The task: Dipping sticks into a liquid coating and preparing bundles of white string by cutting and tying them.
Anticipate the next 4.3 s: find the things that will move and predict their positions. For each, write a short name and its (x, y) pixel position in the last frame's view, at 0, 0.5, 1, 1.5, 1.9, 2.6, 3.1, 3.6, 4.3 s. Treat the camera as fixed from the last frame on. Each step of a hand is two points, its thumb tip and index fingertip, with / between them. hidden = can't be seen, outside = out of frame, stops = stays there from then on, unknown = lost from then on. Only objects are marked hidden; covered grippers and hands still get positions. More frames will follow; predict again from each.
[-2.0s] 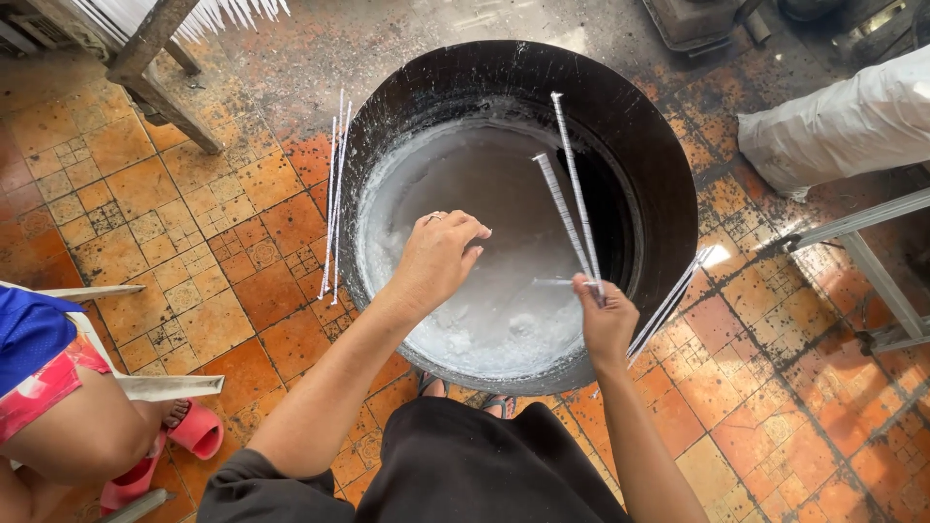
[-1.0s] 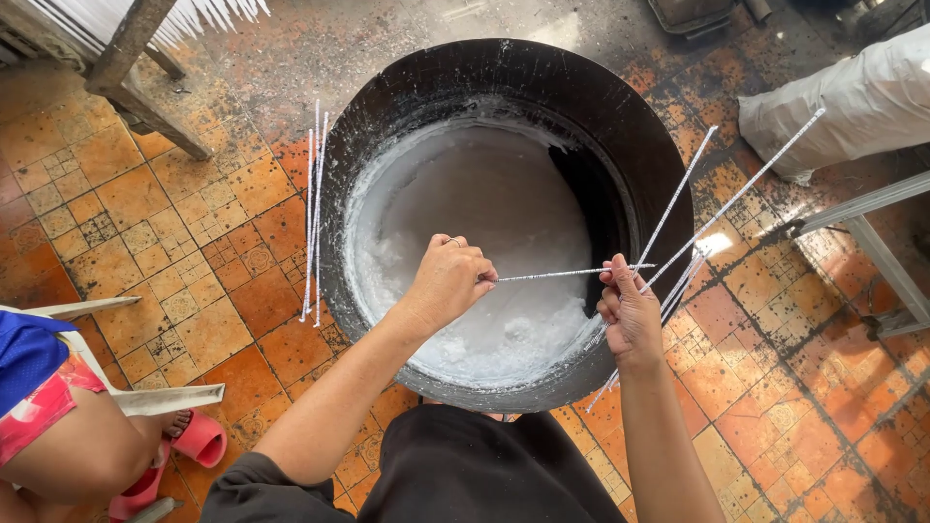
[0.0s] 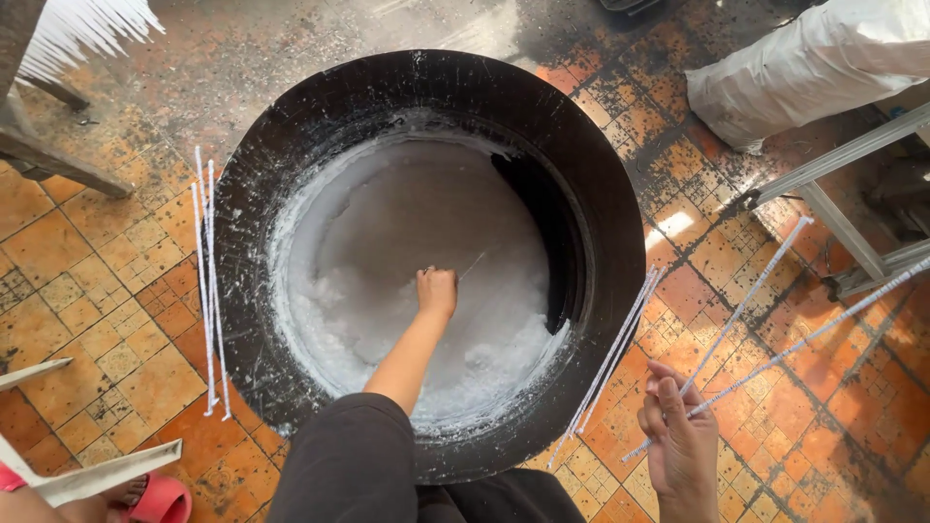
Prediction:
thin white coated stick: (468, 269) (475, 262) (453, 258) (516, 278) (546, 273) (497, 298) (194, 299) (208, 278) (213, 294)
thin white coated stick: (740, 308) (692, 302) (662, 298) (750, 336) (825, 391) (730, 332) (545, 320) (525, 324) (467, 322)
thin white coated stick: (780, 357) (764, 334) (736, 326) (797, 394) (854, 451) (813, 360) (617, 324) (594, 325) (533, 324)
left hand: (443, 287)/(451, 291) (440, 322)/(435, 321) (410, 341)/(411, 330) (488, 309)/(492, 309) (528, 299)/(535, 295) (462, 320)/(473, 320) (192, 355)/(194, 356) (202, 355)/(211, 358) (358, 411)/(366, 386)
right hand: (667, 381)/(649, 366) (623, 392)/(603, 368) (601, 390)/(583, 368) (667, 420)/(646, 395) (737, 450)/(716, 430) (660, 422)/(640, 397) (514, 418)/(497, 393) (497, 421)/(482, 396) (485, 400)/(453, 402)

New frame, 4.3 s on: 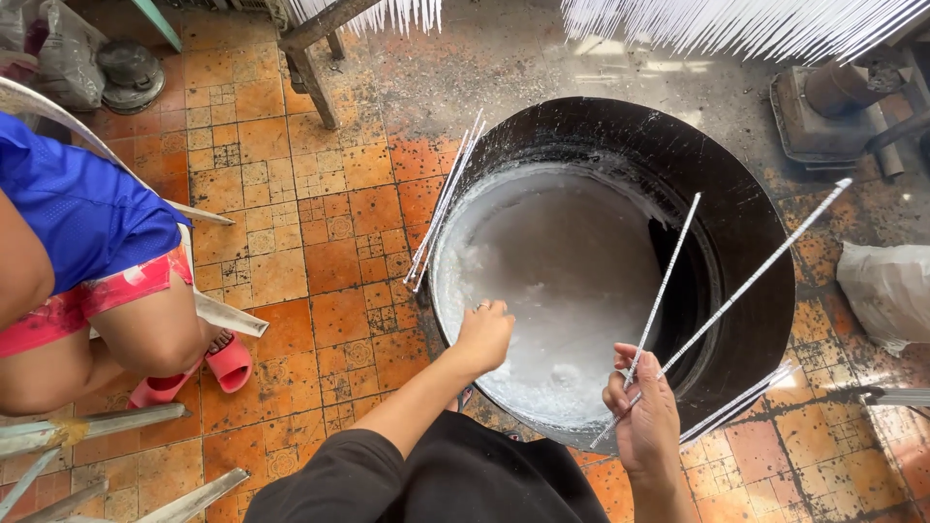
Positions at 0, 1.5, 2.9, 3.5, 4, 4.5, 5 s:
thin white coated stick: (661, 292) (674, 288) hidden hidden (509, 358) (628, 321) (663, 342)
thin white coated stick: (719, 312) (750, 350) (770, 235) (571, 276) (544, 288) (773, 314) (810, 349)
left hand: (494, 341)/(505, 328) (590, 346)/(587, 344) (677, 316)/(672, 311) (589, 260)/(588, 256) (566, 254)/(560, 249) (567, 297)/(566, 292) (585, 312)/(584, 308)
right hand: (647, 355)/(615, 348) (699, 358)/(690, 341) (665, 312)/(668, 309) (540, 355)/(540, 354) (528, 365)/(530, 363) (699, 336)/(685, 342) (740, 360)/(721, 362)

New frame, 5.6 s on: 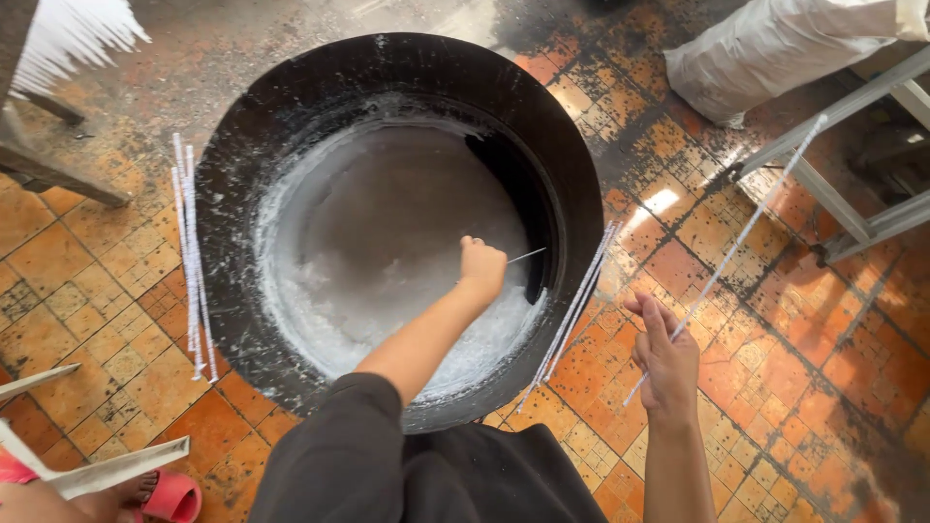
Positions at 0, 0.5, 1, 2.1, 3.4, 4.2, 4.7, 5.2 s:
thin white coated stick: (520, 257) (524, 276) (399, 252) (192, 264) hidden hidden hidden hidden
thin white coated stick: (725, 261) (754, 312) (665, 260) (362, 253) (479, 229) (467, 258) (525, 236) (503, 244)
left hand: (487, 274)/(491, 273) (509, 297)/(501, 281) (383, 283)/(382, 281) (187, 289)/(194, 304) (387, 313)/(377, 320) (413, 320)/(409, 326) (525, 270)/(530, 264) (522, 230)/(514, 228)
right hand: (651, 300)/(638, 295) (684, 344)/(669, 338) (602, 313)/(586, 308) (354, 337)/(349, 328) (478, 310)/(457, 303) (480, 301)/(494, 285) (655, 332)/(662, 317) (577, 287)/(571, 275)

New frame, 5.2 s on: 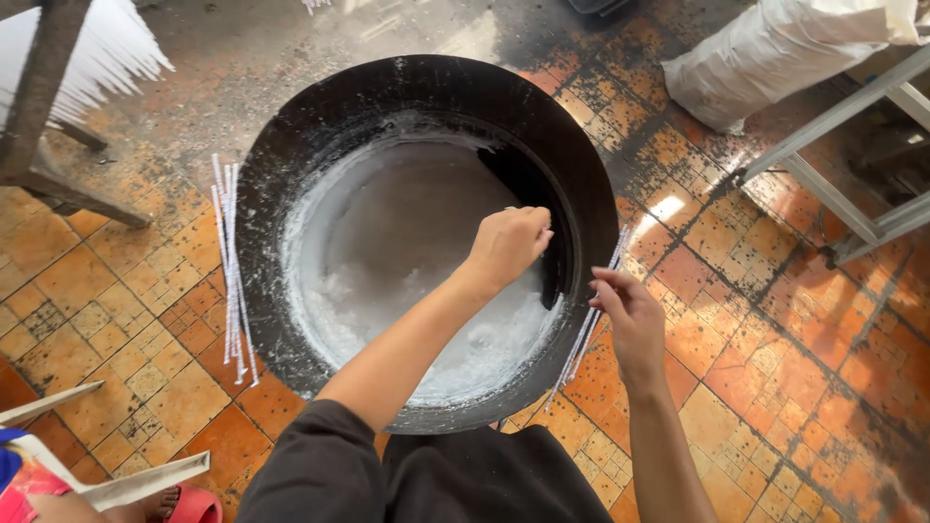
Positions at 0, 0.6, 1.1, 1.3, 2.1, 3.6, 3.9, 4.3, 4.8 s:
thin white coated stick: (520, 251) (467, 276) (507, 271) (514, 268) (517, 279) hidden hidden (539, 248) (564, 289)
left hand: (545, 233)/(538, 231) (451, 265)/(451, 265) (393, 274)/(391, 279) (396, 282)/(390, 287) (449, 293)/(447, 286) (529, 294)/(529, 293) (528, 294)/(530, 291) (524, 285)/(523, 280) (524, 334)/(513, 309)
right hand: (603, 284)/(596, 273) (550, 245)/(534, 247) (557, 245)/(547, 250) (565, 243)/(552, 247) (611, 249)/(592, 253) (683, 322)/(673, 313) (670, 330)/(660, 321) stops

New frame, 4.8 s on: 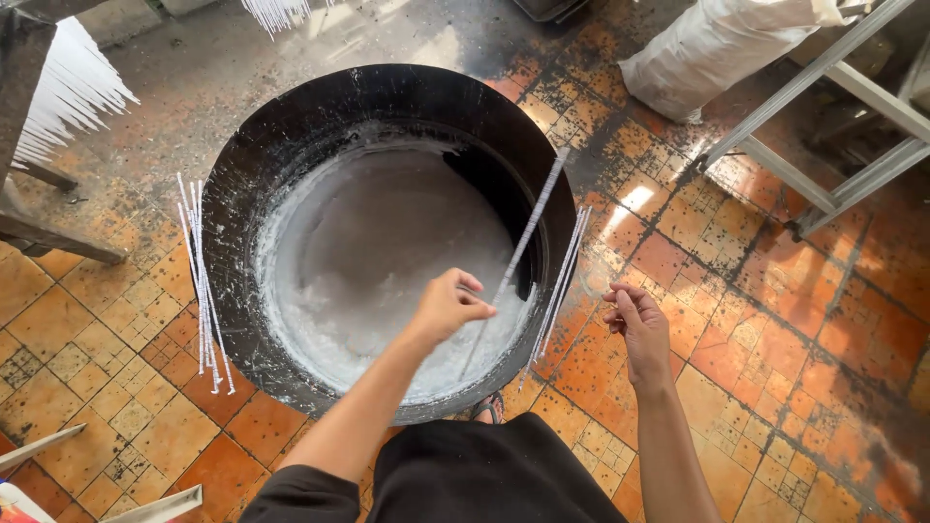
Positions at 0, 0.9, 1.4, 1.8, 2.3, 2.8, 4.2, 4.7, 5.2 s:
thin white coated stick: (514, 261) (562, 292) (553, 310) hidden hidden hidden hidden hidden hidden
left hand: (490, 315)/(478, 293) (518, 342)/(506, 334) (430, 323)/(420, 330) (389, 344)/(385, 351) (377, 351)/(375, 352) (367, 343)/(383, 343) (511, 409)/(519, 392) (599, 340)/(600, 341) (544, 324)/(545, 316)
right hand: (624, 294)/(613, 288) (643, 316)/(634, 308) (536, 316)/(531, 306) (411, 380)/(407, 368) (425, 372)/(424, 354) (422, 378)/(421, 361) (656, 424)/(665, 403) (679, 405)/(680, 396) (612, 339)/(613, 331)

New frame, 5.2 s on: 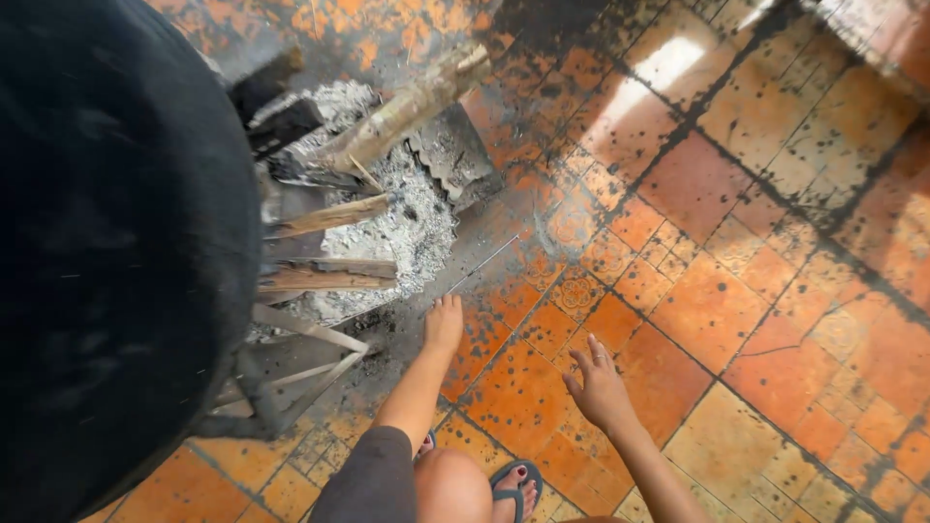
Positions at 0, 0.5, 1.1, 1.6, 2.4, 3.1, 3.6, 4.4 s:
left hand: (448, 316)/(454, 301) (471, 312)/(466, 290) unknown

